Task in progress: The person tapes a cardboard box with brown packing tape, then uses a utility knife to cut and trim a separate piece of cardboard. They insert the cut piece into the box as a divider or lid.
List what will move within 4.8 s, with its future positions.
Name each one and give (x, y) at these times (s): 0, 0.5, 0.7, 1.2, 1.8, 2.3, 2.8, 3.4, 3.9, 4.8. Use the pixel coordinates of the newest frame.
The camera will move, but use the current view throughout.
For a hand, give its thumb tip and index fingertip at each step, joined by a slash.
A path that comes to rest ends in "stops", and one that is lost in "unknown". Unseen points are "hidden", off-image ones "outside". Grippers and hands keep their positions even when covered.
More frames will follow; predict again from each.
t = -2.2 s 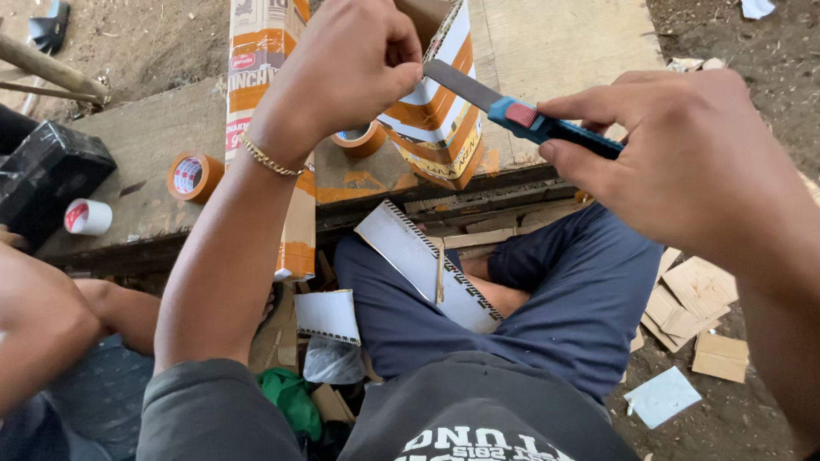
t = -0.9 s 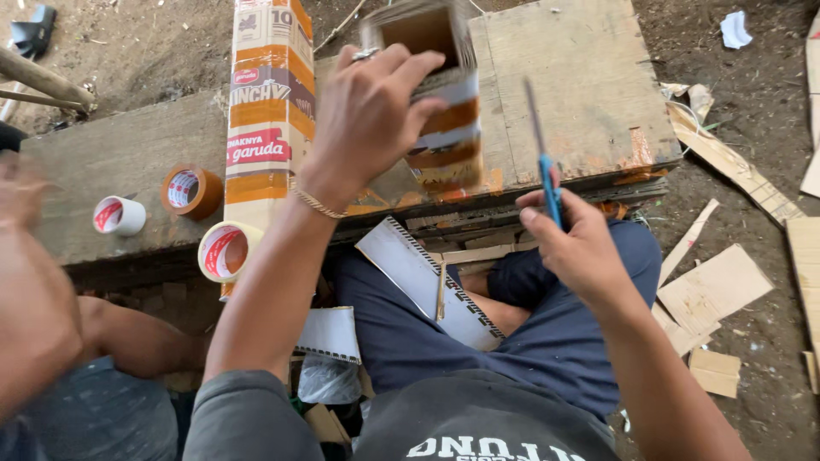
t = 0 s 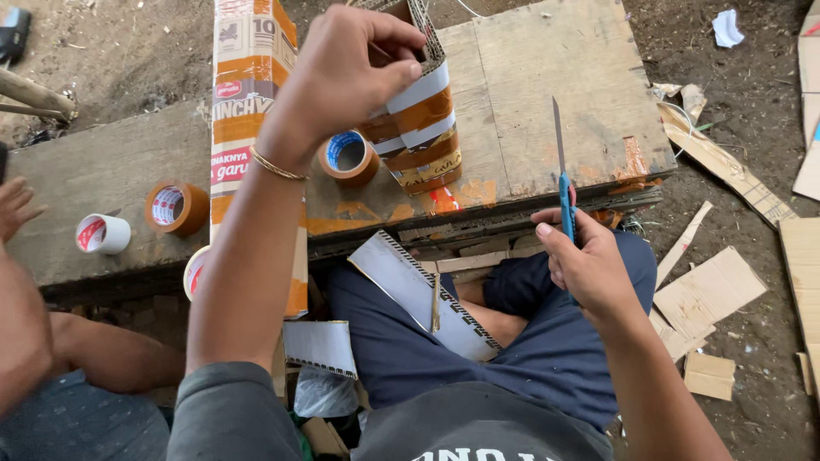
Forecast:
blue utility knife: (565, 199) (554, 203) (551, 208) (542, 202) (547, 135) (523, 128) (526, 115) (515, 90) (518, 86) (512, 91)
left hand: (416, 65)/(421, 36) (410, 49)/(421, 35) (408, 46)/(422, 37) (435, 51)/(430, 43) (433, 45)/(430, 42) (423, 52)/(416, 52) (425, 50)/(424, 44) (426, 45)/(414, 48) (393, 33)/(390, 30) (430, 147)/(407, 143)
right hand: (542, 229)/(536, 221) (533, 233)/(528, 225) (530, 235)/(525, 229) (523, 234)/(520, 226) (567, 176)/(570, 131) (546, 167)/(546, 124) (560, 156)/(551, 113) (538, 119)/(535, 74) (554, 123)/(552, 76) (552, 126)/(538, 77)

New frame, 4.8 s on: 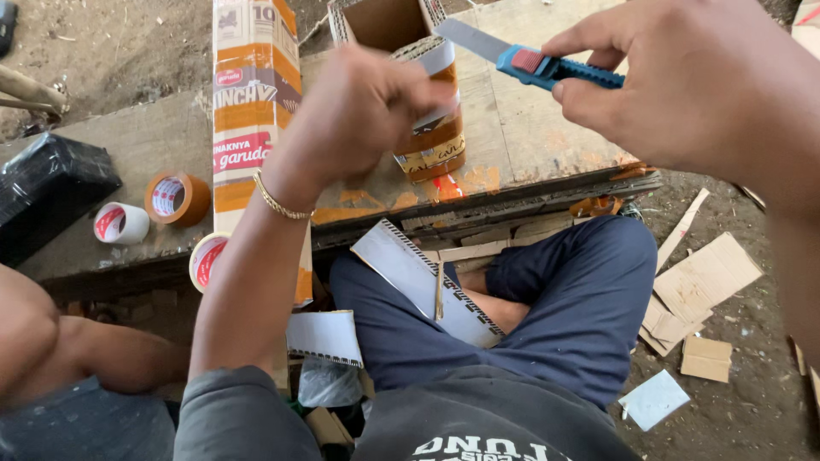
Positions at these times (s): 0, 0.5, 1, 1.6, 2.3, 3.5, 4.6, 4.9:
blue utility knife: (530, 63) (533, 70) (540, 69) (522, 71) (512, 79) (485, 27) (578, 146) (551, 110)
open cardboard box with orange tape and white stripes: (420, 83) (414, 86) (411, 88) (411, 88) (411, 88) (427, 81) (462, 215) (464, 202)
right hand: (571, 97)/(556, 48) (575, 104)/(555, 56) (579, 103)/(556, 52) (554, 100)/(540, 55) (542, 114)/(528, 62) (451, 30)/(454, 30) (537, 167)/(548, 137) (544, 124)/(558, 97)

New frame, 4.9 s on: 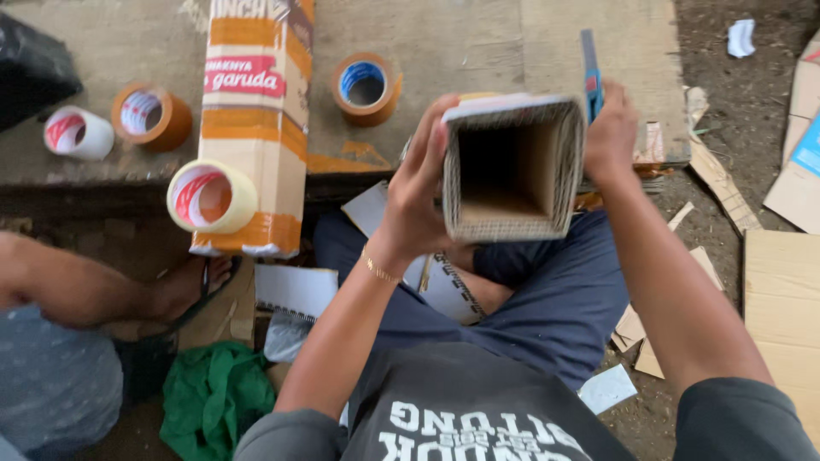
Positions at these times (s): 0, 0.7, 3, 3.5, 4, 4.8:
open cardboard box with orange tape and white stripes: (510, 166) (499, 180) hidden hidden (486, 75) (486, 75)
flat cardboard piece, white on one side: (429, 275) (429, 275) (409, 257) (462, 235) (666, 227) (663, 221)
left hand: (503, 212)/(440, 119) (473, 194)/(439, 112) unknown
right hand: (583, 104)/(603, 77) (534, 201)/(533, 207) (448, 296)/(452, 280) (538, 260)/(534, 251) (631, 263)/(642, 248) (708, 234)/(776, 214)

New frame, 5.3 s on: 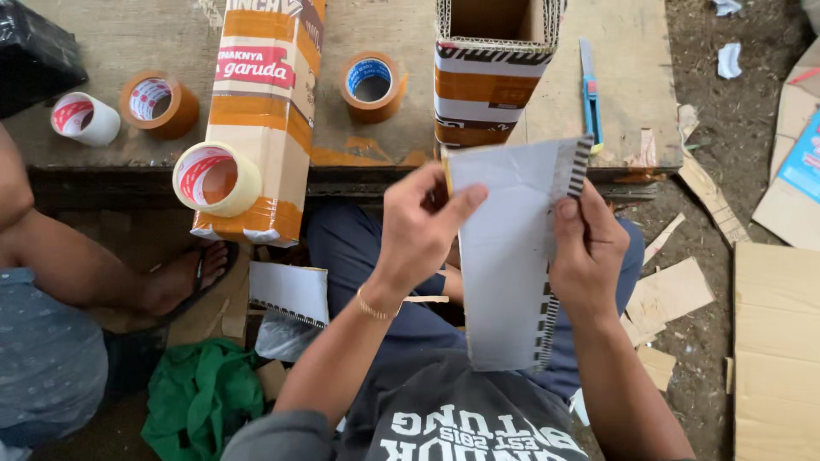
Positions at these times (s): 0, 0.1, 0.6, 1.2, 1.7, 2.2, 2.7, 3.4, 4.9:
blue utility knife: (591, 95) (591, 95) (591, 95) (602, 94) (768, 227) outside outside outside outside
flat cardboard piece, white on one side: (512, 250) (517, 241) (467, 168) (516, 262) (680, 194) outside outside (815, 320) (740, 317)
left hand: (479, 202)/(471, 184) (480, 178)/(478, 179) (438, 183)/(439, 186) (497, 212)/(484, 229) (670, 141)/(660, 137) outside outside outside (813, 303)/(808, 301)
right hand: (571, 203)/(570, 176) (570, 194)/(561, 179) (498, 247)/(493, 247) (592, 129)/(601, 110) (767, 239)/(741, 239) (784, 359)/(779, 343) outside outside outside

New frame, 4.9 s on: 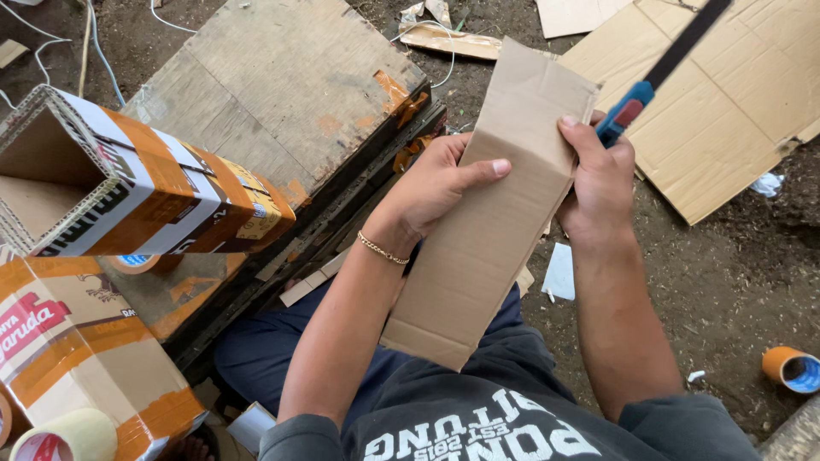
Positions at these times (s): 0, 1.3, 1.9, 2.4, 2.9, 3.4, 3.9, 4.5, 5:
blue utility knife: (628, 110) (565, 107) (389, 80) (373, 78) (367, 66) (365, 59) (363, 53) (372, 72) (382, 92)
flat cardboard piece, white on one side: (493, 205) (402, 58) (330, 93) (326, 93) (315, 77) (314, 85) stops
left hand: (505, 165)/(515, 155) (417, 22)/(410, 19) (344, 58)/(342, 56) (344, 57)/(340, 55) (335, 42)/(337, 44) (332, 53)/(339, 45) (335, 49)/(329, 50) stops
right hand: (569, 120)/(566, 111) (528, 121)/(538, 109) (391, 103)/(393, 89) (380, 100)/(381, 84) (370, 92)/(382, 83) (362, 74)/(377, 72) (361, 69)/(378, 69) (369, 86)/(385, 86) (378, 107)/(391, 102)

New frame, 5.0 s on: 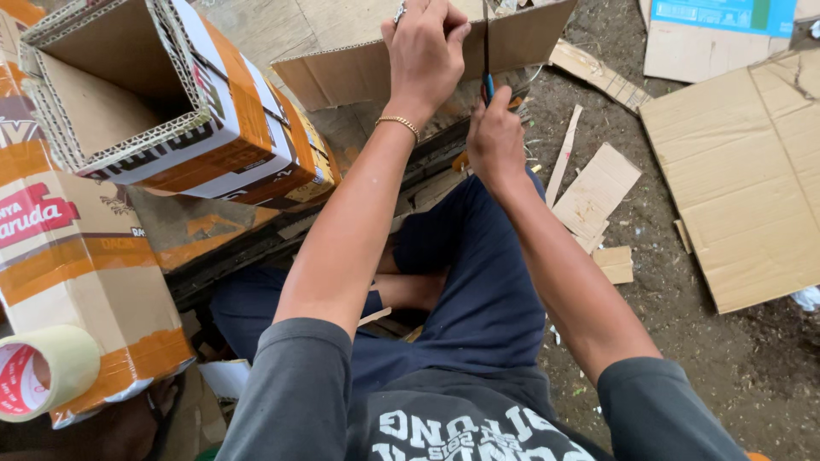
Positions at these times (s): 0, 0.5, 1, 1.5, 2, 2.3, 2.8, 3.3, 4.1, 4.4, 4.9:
blue utility knife: (488, 87) (482, 110) (494, 112) (481, 56) (485, 79) (487, 98) (491, 101) (483, 94) (700, 224) (578, 127) (370, 316)
flat cardboard piece, white on one side: (429, 58) (429, 53) (410, 65) (411, 60) (420, 55) (423, 54) (420, 49) (417, 56) (568, 233) (463, 255) (313, 242)
left hand: (464, 25)/(460, 26) (462, 19)/(457, 20) (498, 29)/(489, 23) (494, 33)/(485, 21) (489, 29)/(480, 8) (493, 31)/(482, 8) (480, 42)/(470, 11) (472, 34)/(479, 24) (615, 75)/(625, 61) (227, 195)/(185, 140) (32, 294)/(0, 270)
right hand: (478, 102)/(494, 101) (475, 123)/(492, 116) (485, 127)/(504, 127) (479, 85)/(495, 76) (478, 95)/(495, 96) (480, 112)/(499, 115) (486, 117)/(504, 119) (480, 110)/(500, 111) (663, 231)/(655, 230) (572, 247)/(509, 215) (475, 274)/(387, 253)

